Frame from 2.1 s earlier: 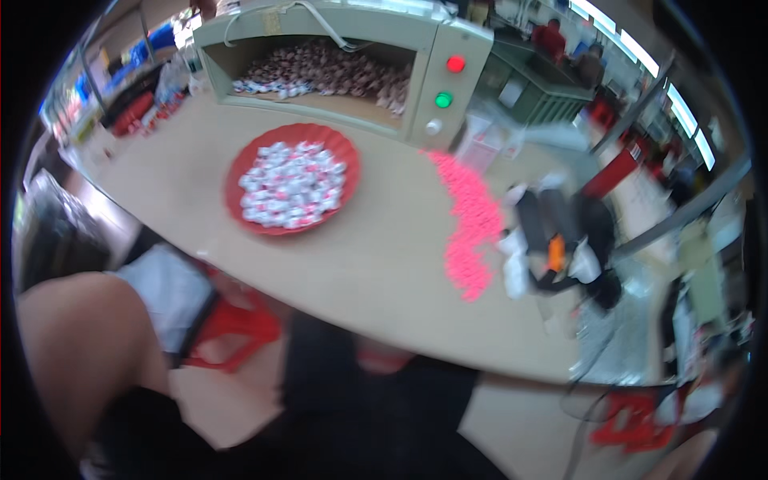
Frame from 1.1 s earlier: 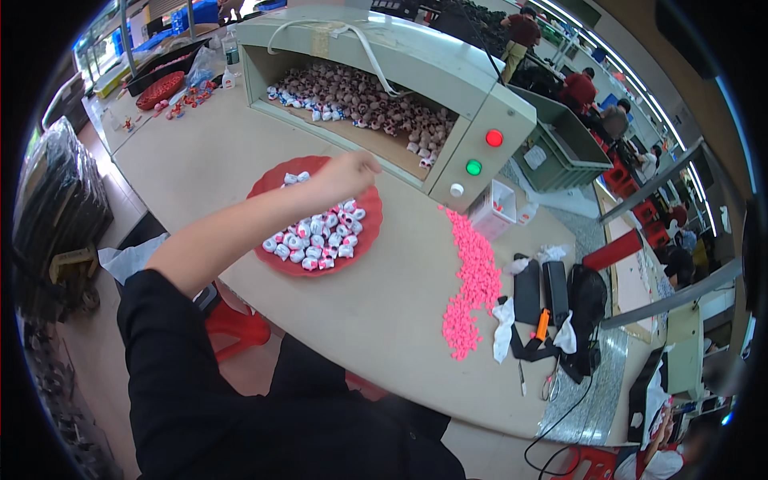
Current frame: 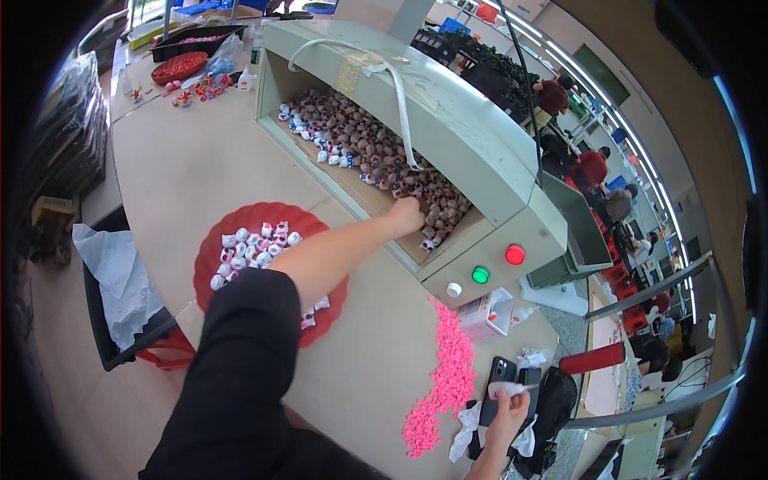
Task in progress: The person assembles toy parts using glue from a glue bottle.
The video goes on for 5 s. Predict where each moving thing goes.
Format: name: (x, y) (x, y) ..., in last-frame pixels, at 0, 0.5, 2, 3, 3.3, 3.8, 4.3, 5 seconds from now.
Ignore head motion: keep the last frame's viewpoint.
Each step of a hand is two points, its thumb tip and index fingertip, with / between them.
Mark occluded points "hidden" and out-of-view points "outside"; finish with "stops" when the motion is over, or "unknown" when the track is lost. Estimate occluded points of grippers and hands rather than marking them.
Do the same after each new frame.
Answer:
clear glue bottle: (506, 389) (504, 412) (489, 440) (482, 437) (475, 440) (469, 459) (453, 471) outside
handful of white toy parts: hidden (434, 226) (398, 328) (410, 339) (414, 380) (417, 391) stops
small white toy part: hidden hidden hidden (368, 349) (368, 349) (346, 376) (378, 417) (377, 422)
small white toy part: hidden hidden hidden (380, 342) (380, 342) (368, 381) (383, 398) (383, 398)
left hand: (425, 217)/(427, 215) (456, 226)/(456, 217) (372, 325)/(377, 306) (430, 333)/(426, 323) (428, 362)/(426, 352) (364, 405)/(366, 392) (385, 444)/(388, 429) (381, 444)/(388, 429)
right hand: (504, 395)/(517, 388) (504, 422)/(516, 417) (484, 422)/(490, 413) (469, 424)/(478, 413) (466, 425)/(472, 410) (462, 441)/(464, 422) (455, 451)/(452, 439) (436, 469)/(441, 458)

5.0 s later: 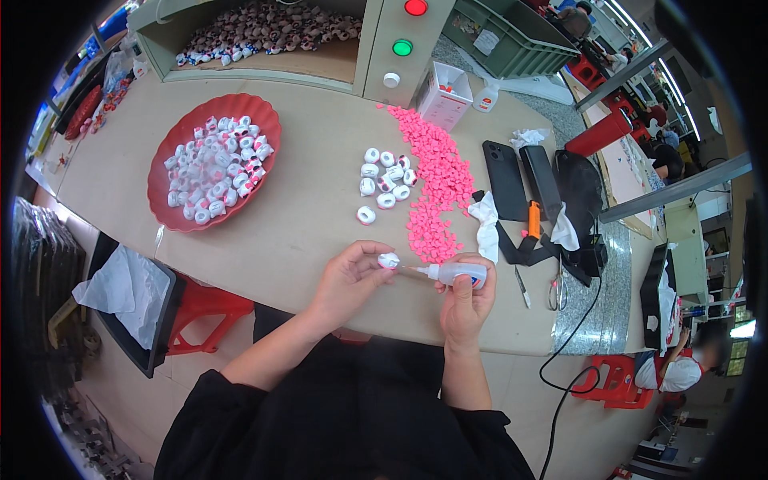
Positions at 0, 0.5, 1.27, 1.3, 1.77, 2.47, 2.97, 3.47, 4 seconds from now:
clear glue bottle: (457, 274) (452, 277) (448, 277) (448, 277) (448, 277) (447, 277) stops
right hand: (464, 277)/(466, 264) (455, 281)/(460, 269) (453, 280)/(456, 271) (452, 280)/(456, 271) (447, 282)/(455, 271) (446, 280)/(456, 268) (434, 286)/(452, 272) stops

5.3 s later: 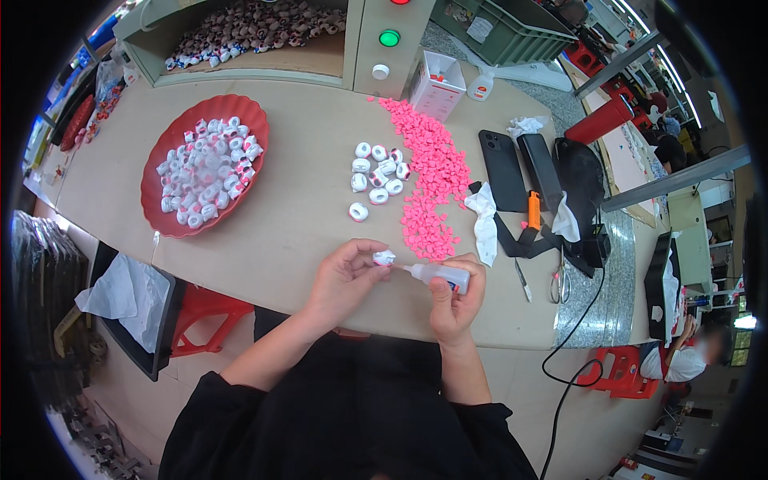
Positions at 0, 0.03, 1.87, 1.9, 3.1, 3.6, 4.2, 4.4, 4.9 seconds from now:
clear glue bottle: (440, 276) (440, 276) (445, 272) (445, 272) (469, 253) (476, 277) (462, 264) (469, 259) (436, 256)
small white toy part: (384, 258) (384, 258) (384, 257) (384, 257) (380, 249) (398, 253) (403, 245) (405, 240) (390, 235)
left hand: (387, 270)/(387, 250) (386, 270)/(386, 250) (388, 269)/(385, 251) (388, 269)/(385, 251) (384, 262)/(382, 247) (402, 266)/(401, 248) (407, 258)/(405, 239) (409, 256)/(408, 237) (395, 248)/(394, 230)
right hand: (433, 280)/(448, 267) (433, 280)/(449, 267) (440, 275)/(455, 264) (439, 275)/(455, 264) (480, 255)/(473, 239) (458, 266)/(460, 263) (446, 264)/(447, 258) (449, 256)/(452, 254) (422, 255)/(430, 246)

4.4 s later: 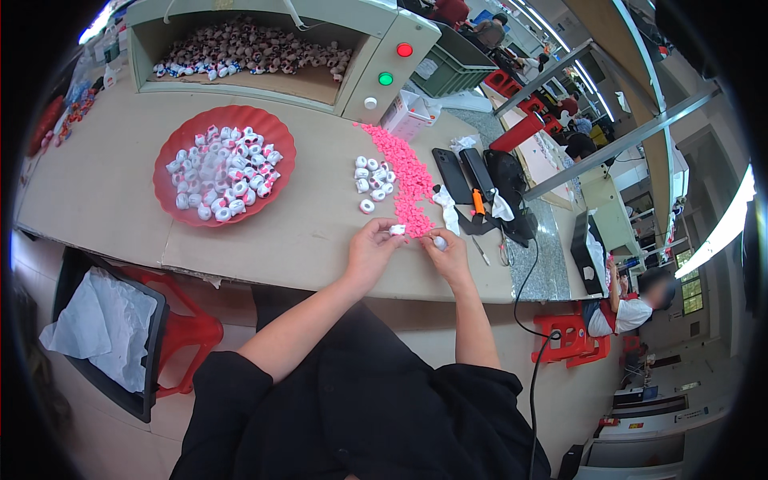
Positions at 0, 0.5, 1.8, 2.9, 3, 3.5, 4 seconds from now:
clear glue bottle: (439, 242) (415, 243) (432, 245) (420, 250) (418, 250) (414, 255) (412, 259)
small white toy part: (397, 229) (386, 227) (381, 236) (388, 249) (386, 250) stops
tiny pink plastic piece: hidden hidden (405, 238) (393, 251) (391, 251) stops
left hand: (403, 240)/(398, 227) (392, 235)/(387, 223) (386, 245)/(381, 231) (387, 257)/(390, 244) stops
right hand: (424, 242)/(425, 241) (405, 244)/(410, 237) (411, 244)/(410, 239) (397, 252)/(396, 243) stops

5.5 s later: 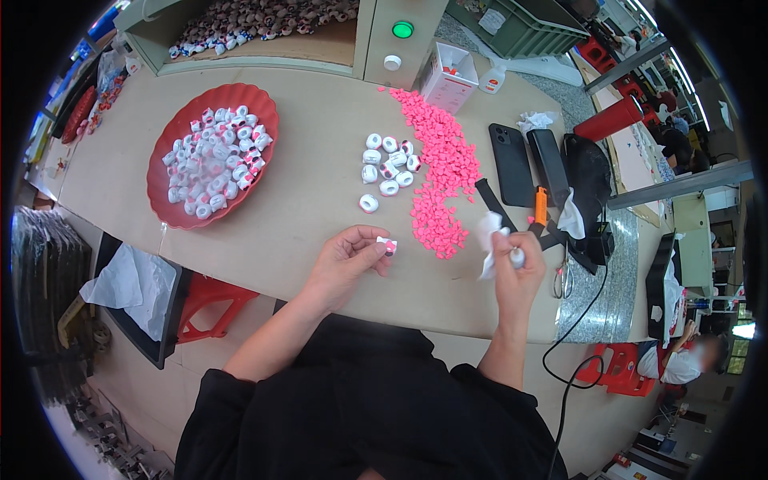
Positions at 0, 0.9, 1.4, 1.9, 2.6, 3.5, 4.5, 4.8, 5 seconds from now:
clear glue bottle: (516, 257) (425, 254) (464, 267) (426, 280) (417, 288) (436, 269) (424, 279) (429, 258) (428, 254)
tiny pink plastic piece: (390, 246) (396, 252) (399, 255) (395, 259) (393, 261) (401, 250) (395, 256) hidden hidden
crumpled white tissue: (490, 241) (399, 266) (496, 236) stops
left hand: (384, 249)/(390, 238) (388, 264)/(391, 250) (392, 256)/(397, 245) (393, 258)/(395, 252) (390, 261)/(395, 254) (390, 249)/(395, 250) (391, 257)/(394, 248) (244, 174)/(235, 162) (372, 207)/(367, 187)
right hand: (497, 240)/(503, 250) (401, 246)/(404, 242) (440, 253)/(443, 237) (402, 268)/(400, 252) (399, 274)/(402, 258) (409, 261)/(406, 249) (398, 271)/(400, 256) (426, 259)/(433, 238) (431, 255)/(428, 237)

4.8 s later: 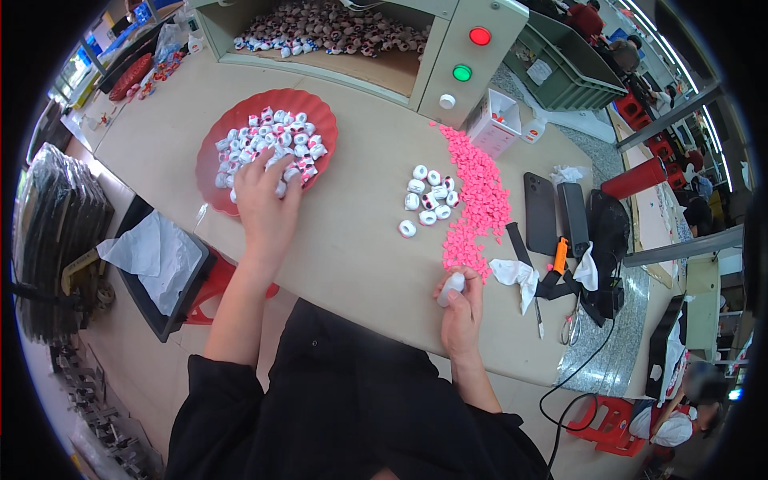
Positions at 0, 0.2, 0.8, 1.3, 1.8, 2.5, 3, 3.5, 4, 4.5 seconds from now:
clear glue bottle: (452, 288) (454, 283) (481, 273) (464, 292) stops
small white toy part: (407, 228) (404, 224) (404, 262) stops
left hand: (295, 176)/(289, 163) (408, 231)/(406, 212) (406, 273)/(410, 258) (411, 279)/(414, 259) stops
right hand: (450, 288)/(459, 269) (456, 285)/(456, 268) (489, 275)/(489, 261) (459, 295)/(473, 282) (455, 295)/(469, 283) (452, 294)/(468, 282) (443, 295)/(464, 284) (445, 293)/(466, 284) (451, 295)/(467, 285) (452, 295)/(469, 285)

